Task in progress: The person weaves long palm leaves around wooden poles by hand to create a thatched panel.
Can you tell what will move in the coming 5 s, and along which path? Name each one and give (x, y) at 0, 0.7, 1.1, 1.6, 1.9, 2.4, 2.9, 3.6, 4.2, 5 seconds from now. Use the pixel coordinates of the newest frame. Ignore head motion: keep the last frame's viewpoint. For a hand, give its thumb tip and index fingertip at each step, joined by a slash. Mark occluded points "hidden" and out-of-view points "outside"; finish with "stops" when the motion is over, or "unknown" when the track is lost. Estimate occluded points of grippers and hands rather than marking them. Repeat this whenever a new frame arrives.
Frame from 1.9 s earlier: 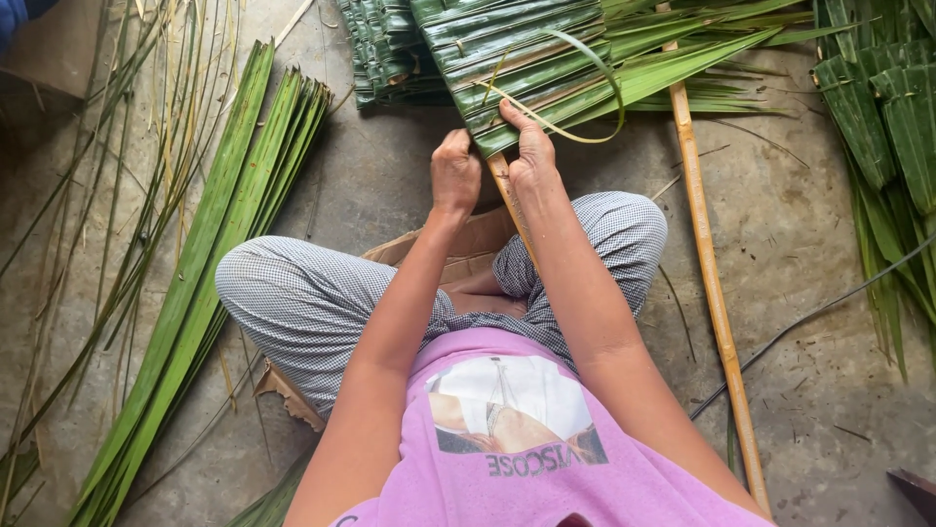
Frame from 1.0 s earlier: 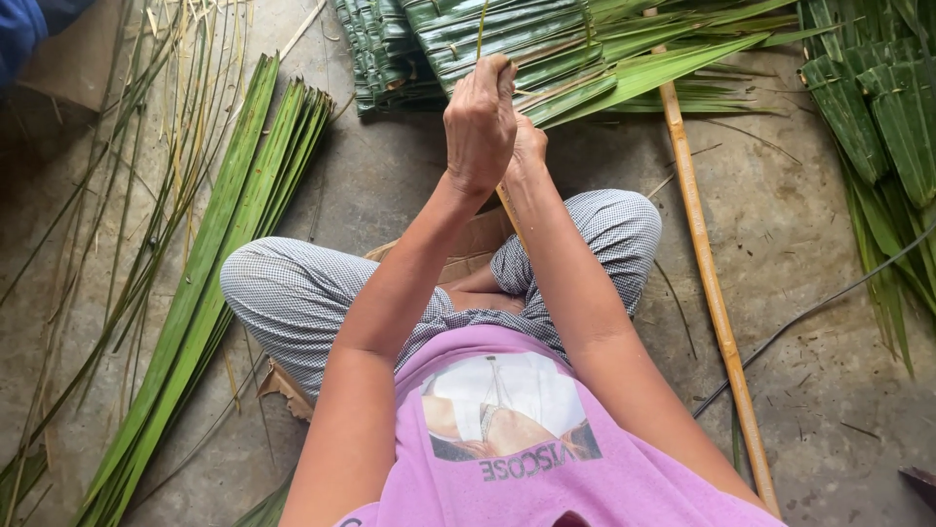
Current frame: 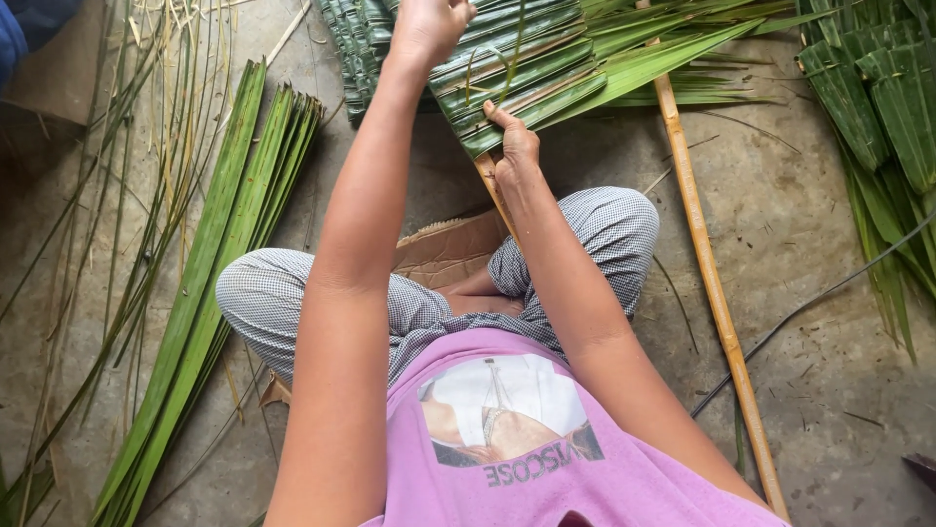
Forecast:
thatched palm panel on bamboo pole: (519, 62) (520, 56) (529, 35) (524, 31) (522, 29) (509, 32) (508, 47) (508, 59) stops
thin green stitching strip: hidden (494, 37) (500, 6) outside outside (490, 90) (475, 78) (564, 94) (497, 143) (609, 187)

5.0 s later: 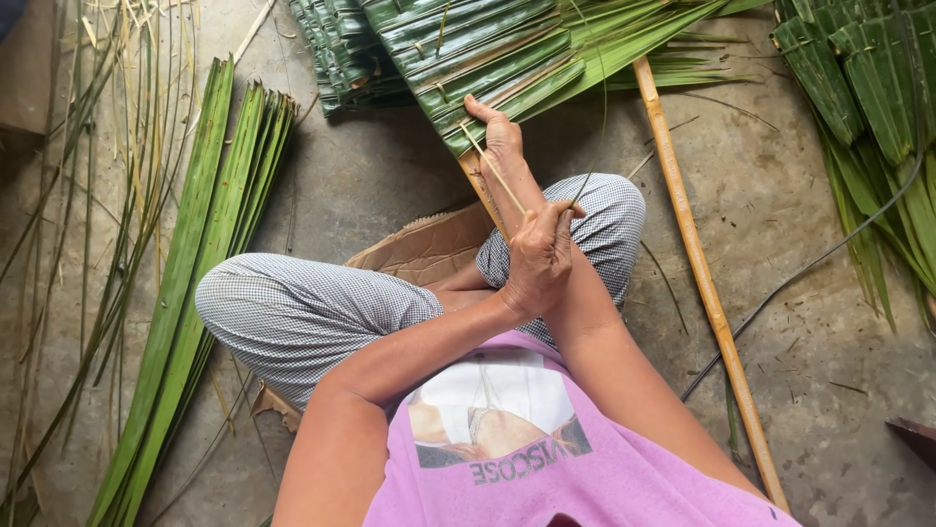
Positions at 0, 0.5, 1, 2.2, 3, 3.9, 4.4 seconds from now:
thatched palm panel on bamboo pole: (480, 56) (479, 50) (488, 36) outside stops
thin green stitching strip: (585, 183) outside stops
left hand: (569, 215)/(580, 213) (437, 183)/(437, 135) (333, 138)/(339, 138) (378, 159)/(381, 161) (368, 149)/(370, 151) (324, 126)/(337, 144) (292, 122)/(329, 143)
right hand: (463, 99)/(469, 98) (514, 136)/(473, 171) (501, 171)/(486, 186) (553, 134)/(527, 130) (554, 122)/(519, 119) (625, 123)/(592, 102) (639, 136)/(606, 118)

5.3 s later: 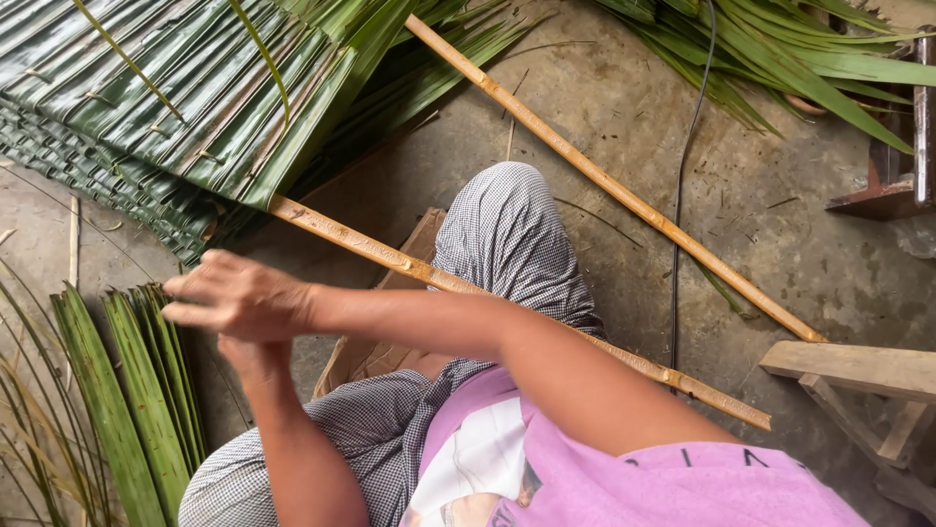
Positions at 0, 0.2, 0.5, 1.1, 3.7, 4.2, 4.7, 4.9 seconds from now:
split bamboo slat: hidden hidden hidden hidden (291, 113) (321, 94) (400, 138) (411, 152)
left hand: (268, 298)/(242, 297) (230, 302)/(228, 306) (256, 299)/(244, 302) (241, 315)/(238, 315) unknown
right hand: (193, 322)/(170, 314) (267, 302)/(240, 297) (414, 183)/(404, 177) (424, 157)/(417, 154) (388, 42)/(339, 55) unknown

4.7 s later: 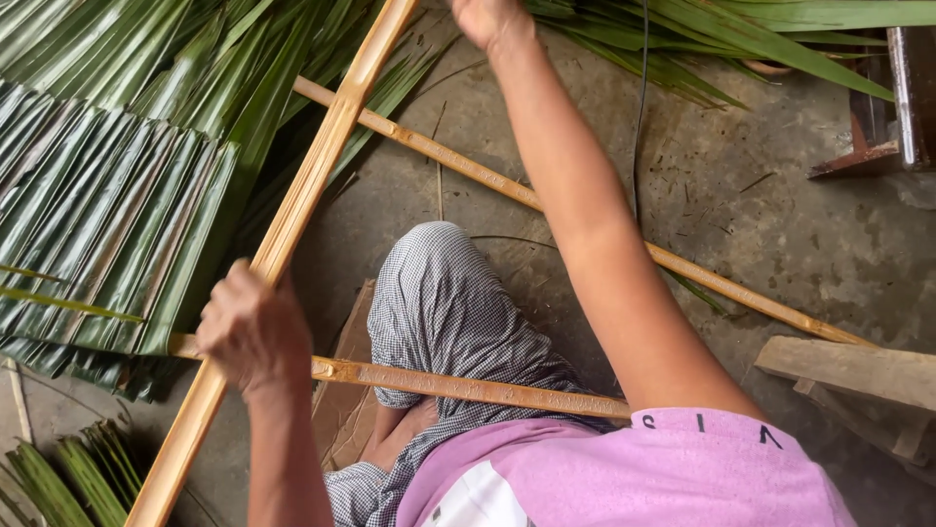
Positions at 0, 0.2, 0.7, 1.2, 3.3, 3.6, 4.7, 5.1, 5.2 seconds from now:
split bamboo slat: (278, 249) (298, 255) (330, 212) (418, 152) hidden hidden hidden hidden hidden
left hand: (280, 267)/(249, 281) (331, 208)/(304, 228) (257, 407)/(141, 400) (358, 372)/(319, 346) (315, 318)/(310, 293) (266, 365)/(259, 341) outside outside outside
right hand: outside (408, 89)/(397, 134) (386, 85)/(361, 87) outside unknown

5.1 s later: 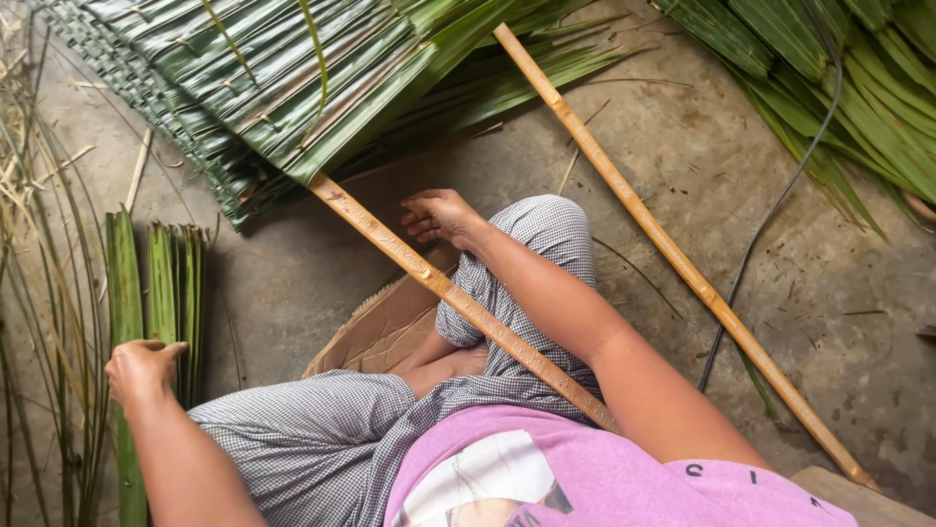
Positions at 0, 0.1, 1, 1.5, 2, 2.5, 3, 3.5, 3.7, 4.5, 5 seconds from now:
pair of long green palm leaves: hidden hidden hidden (139, 335) (133, 344) (50, 327) (251, 249) (307, 215) (312, 222) stops
left hand: (182, 345)/(160, 345) (172, 347)/(161, 346) (89, 354)/(101, 339) (177, 329)/(126, 322) (154, 328)/(122, 321) (75, 342)/(51, 297) (339, 205)/(318, 164) (383, 161)/(353, 106) (390, 173)/(350, 119) (337, 245)/(295, 216) (313, 232)/(283, 209)
right hand: (407, 203)/(402, 205) (408, 202)/(403, 204) (406, 200)/(401, 201) (407, 198)/(404, 200) (408, 199)/(403, 200) (413, 167)/(408, 164) (412, 153)/(382, 121) (399, 153)/(365, 96) (394, 154)/(362, 108) (400, 163)/(374, 126) (404, 163)/(392, 144)

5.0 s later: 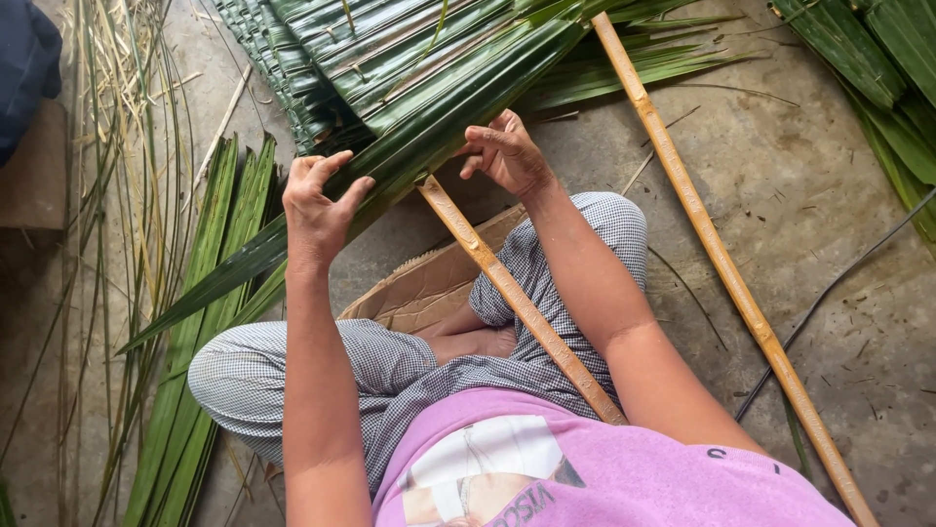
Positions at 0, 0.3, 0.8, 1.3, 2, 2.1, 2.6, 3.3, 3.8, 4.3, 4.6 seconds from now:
left hand: (372, 183)/(349, 156) (344, 168)/(326, 141) (354, 165)/(338, 142) (362, 177)/(346, 151) (379, 181)/(365, 155) (384, 182)/(370, 158) (369, 155)/(352, 128) (378, 155)/(365, 129) (387, 163)/(370, 132) (419, 188)/(385, 142) (419, 186)/(396, 143)
right hand: (471, 134)/(463, 114) (470, 130)/(458, 84) (482, 111)/(472, 101) (482, 107)/(476, 97) (485, 105)/(481, 100) (489, 103)/(487, 103) (485, 107)/(486, 106) (490, 95)/(478, 105) (485, 91)/(493, 128) (490, 93)/(486, 91) (491, 88)/(486, 89)

